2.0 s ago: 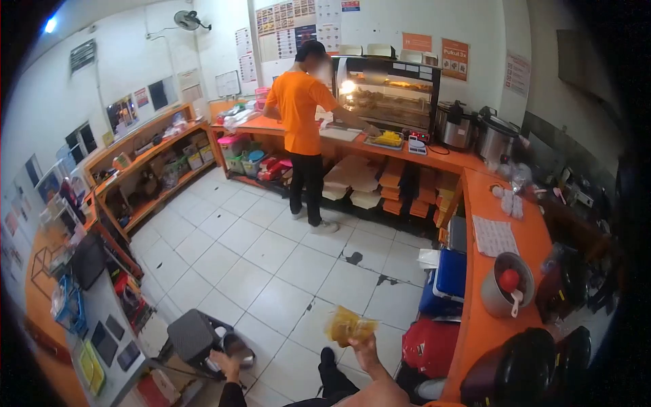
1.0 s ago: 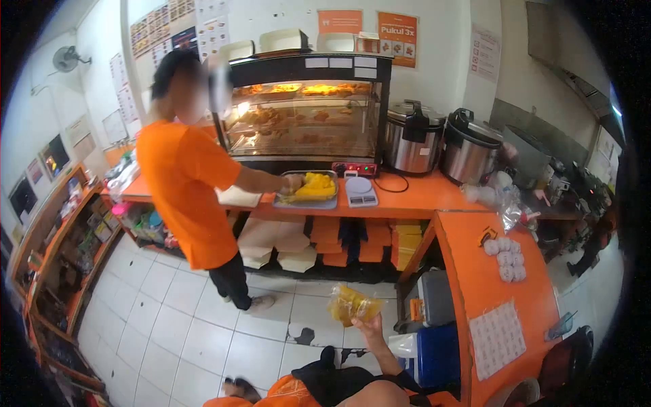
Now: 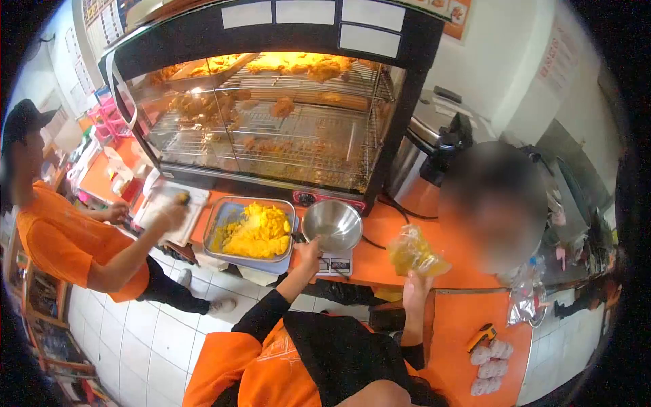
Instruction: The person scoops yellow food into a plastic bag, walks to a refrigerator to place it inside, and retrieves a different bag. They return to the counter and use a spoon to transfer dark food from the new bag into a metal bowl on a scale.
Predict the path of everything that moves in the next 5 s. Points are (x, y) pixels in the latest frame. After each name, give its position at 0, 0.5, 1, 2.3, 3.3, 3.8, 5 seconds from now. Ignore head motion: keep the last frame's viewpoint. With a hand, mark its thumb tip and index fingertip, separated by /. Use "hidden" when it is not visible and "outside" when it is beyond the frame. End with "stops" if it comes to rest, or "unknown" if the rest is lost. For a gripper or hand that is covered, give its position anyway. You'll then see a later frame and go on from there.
clear plastic bag of yellow sauce: (415, 254) (410, 234) (419, 245) (234, 264) (170, 272) stops
long black spoon: (302, 238) (331, 226) (322, 223) stops
left hand: (317, 237)/(304, 236) (334, 227)/(326, 204) (327, 280)/(334, 263) (233, 269)/(229, 249) (187, 286)/(167, 263) (190, 289)/(173, 263) (168, 282)/(179, 258)
right hand: (410, 273)/(429, 254) (407, 250)/(429, 230) (415, 260)/(437, 244) (250, 278)/(250, 252) (180, 279)/(175, 271) (191, 270)/(188, 265) (198, 246)/(202, 235)

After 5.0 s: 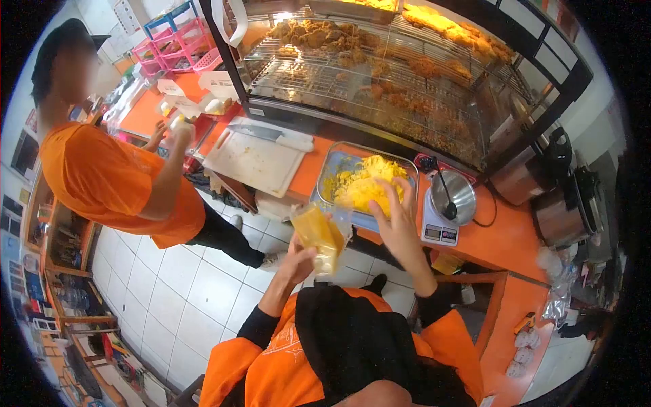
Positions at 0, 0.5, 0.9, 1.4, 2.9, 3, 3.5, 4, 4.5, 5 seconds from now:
clear plastic bag of yellow sauce: (319, 234) (314, 236) (313, 219) (377, 173) (425, 160) (428, 160) (447, 167) (454, 167) (448, 165) (439, 168)
long black spoon: (446, 191) (446, 191) (446, 191) hidden (466, 188) (479, 186) (481, 203) (480, 203) (482, 200) (477, 203)
left hand: (317, 252)/(318, 217) (318, 254)/(297, 218) (308, 231)/(287, 207) (358, 191)/(343, 172) (419, 177)/(391, 157) (422, 175)/(397, 156) (440, 180)/(420, 155) (448, 178)/(430, 153) (440, 178)/(421, 153) (428, 179)/(404, 160)
right hand: (372, 207)/(374, 193) (322, 247)/(321, 226) (328, 209)/(324, 193) (403, 155)/(404, 150) (468, 164)/(470, 168) (491, 173)/(486, 178) (510, 206)/(501, 206) (505, 207)/(499, 206) (507, 205)/(501, 205) (502, 205)/(495, 205)

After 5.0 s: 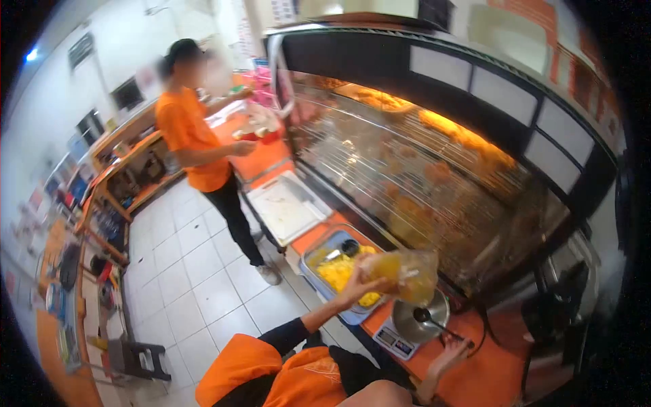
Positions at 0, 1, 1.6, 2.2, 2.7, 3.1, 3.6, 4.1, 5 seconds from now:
clear plastic bag of yellow sauce: (403, 275) (379, 276) (291, 272) (257, 282) (253, 269) (257, 274) (253, 268) (251, 266) (243, 208)
long black spoon: (439, 326) (425, 325) (420, 314) (418, 317) stops
left hand: (384, 280)/(372, 255) (358, 283)/(360, 263) (282, 283)/(292, 276) (249, 285)/(256, 282) (244, 269)/(252, 268) (246, 275)/(255, 274) (243, 270)/(251, 269) (241, 268)/(249, 267) (227, 217)/(232, 212)
right hand: (469, 339)/(463, 336) (452, 336)/(462, 335) (417, 309)/(429, 307) (321, 253)/(329, 247) (301, 241)/(307, 235) (297, 238)/(301, 232) (296, 233)/(299, 229) (292, 234)/(295, 229) (258, 200)/(262, 196)

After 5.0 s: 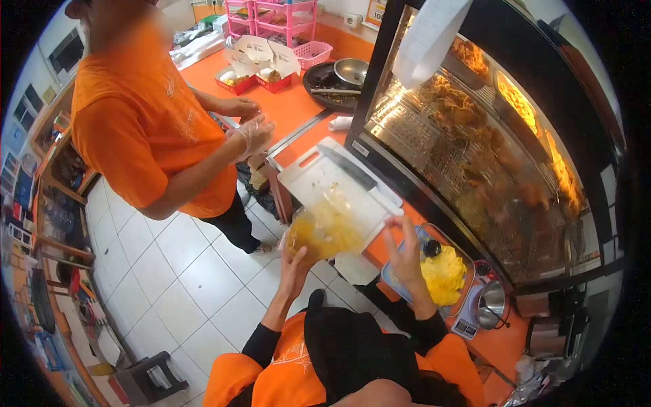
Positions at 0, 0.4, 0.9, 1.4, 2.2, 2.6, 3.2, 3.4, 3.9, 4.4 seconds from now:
clear plastic bag of yellow sauce: (325, 226) (350, 226) (406, 257) outside hidden hidden hidden hidden hidden hidden
left hand: (305, 249)/(297, 229) (332, 261)/(307, 229) (371, 299)/(350, 257) outside/(416, 393) unknown
right hand: (388, 232)/(391, 224) (397, 218)/(397, 208) (459, 257)/(463, 248) outside unknown

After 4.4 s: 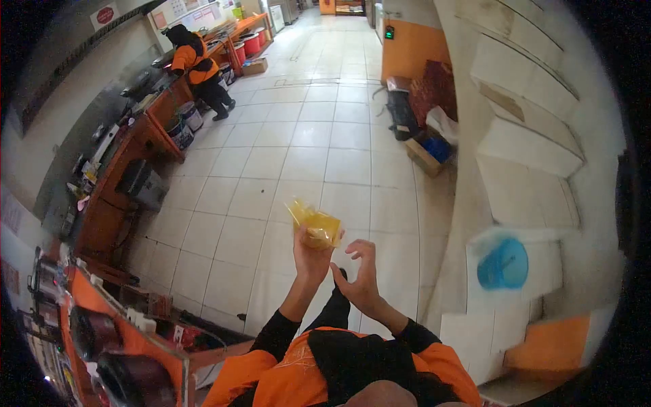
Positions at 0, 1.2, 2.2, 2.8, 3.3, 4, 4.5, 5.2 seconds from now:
clear plastic bag of yellow sauce: (316, 226) (296, 45) (294, 18) (309, 7) (313, 2) outside outside outside
left hand: (303, 226)/(317, 216) (292, 42)/(300, 42) (295, 15)/(300, 19) (307, 6)/(312, 9) (314, 3)/(316, 4) outside/(321, 1) outside outside
right hand: (337, 267)/(351, 250) (303, 41)/(303, 45) (301, 16)/(301, 17) (311, 4)/(311, 4) outside outside outside outside

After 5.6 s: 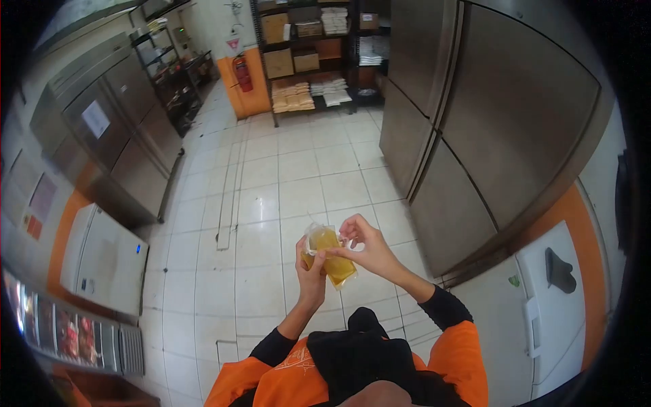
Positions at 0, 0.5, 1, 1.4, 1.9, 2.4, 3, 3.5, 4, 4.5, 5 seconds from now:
clear plastic bag of yellow sauce: (330, 254) (331, 102) (335, 53) (342, 39) (356, 41) (373, 39) (374, 33) (387, 17) (407, 4) (417, 7) (416, 8)
glass refrigerator door: hidden hidden (397, 30) (397, 30) (397, 30) (430, 34) (417, 29) (412, 26) (413, 28) (406, 12) (406, 12)
left hand: (323, 252)/(313, 235) (329, 103)/(318, 104) (338, 57)/(327, 56) (347, 45)/(337, 43) (356, 40)/(352, 41) (372, 38)/(372, 39) (371, 32)/(375, 33) (385, 15)/(389, 17) (405, 2)/(409, 3) (415, 6)/(418, 8) (416, 7)/(418, 9)
right hand: (336, 249)/(341, 235) (340, 96)/(340, 92) (337, 55)/(341, 49) (344, 40)/(345, 36) (368, 30)/(370, 30) (400, 37)/(403, 37) (386, 35)/(388, 35) (371, 31)/(376, 30) (370, 31)/(371, 30) (386, 17)/(387, 15) (439, 10)/(444, 8)

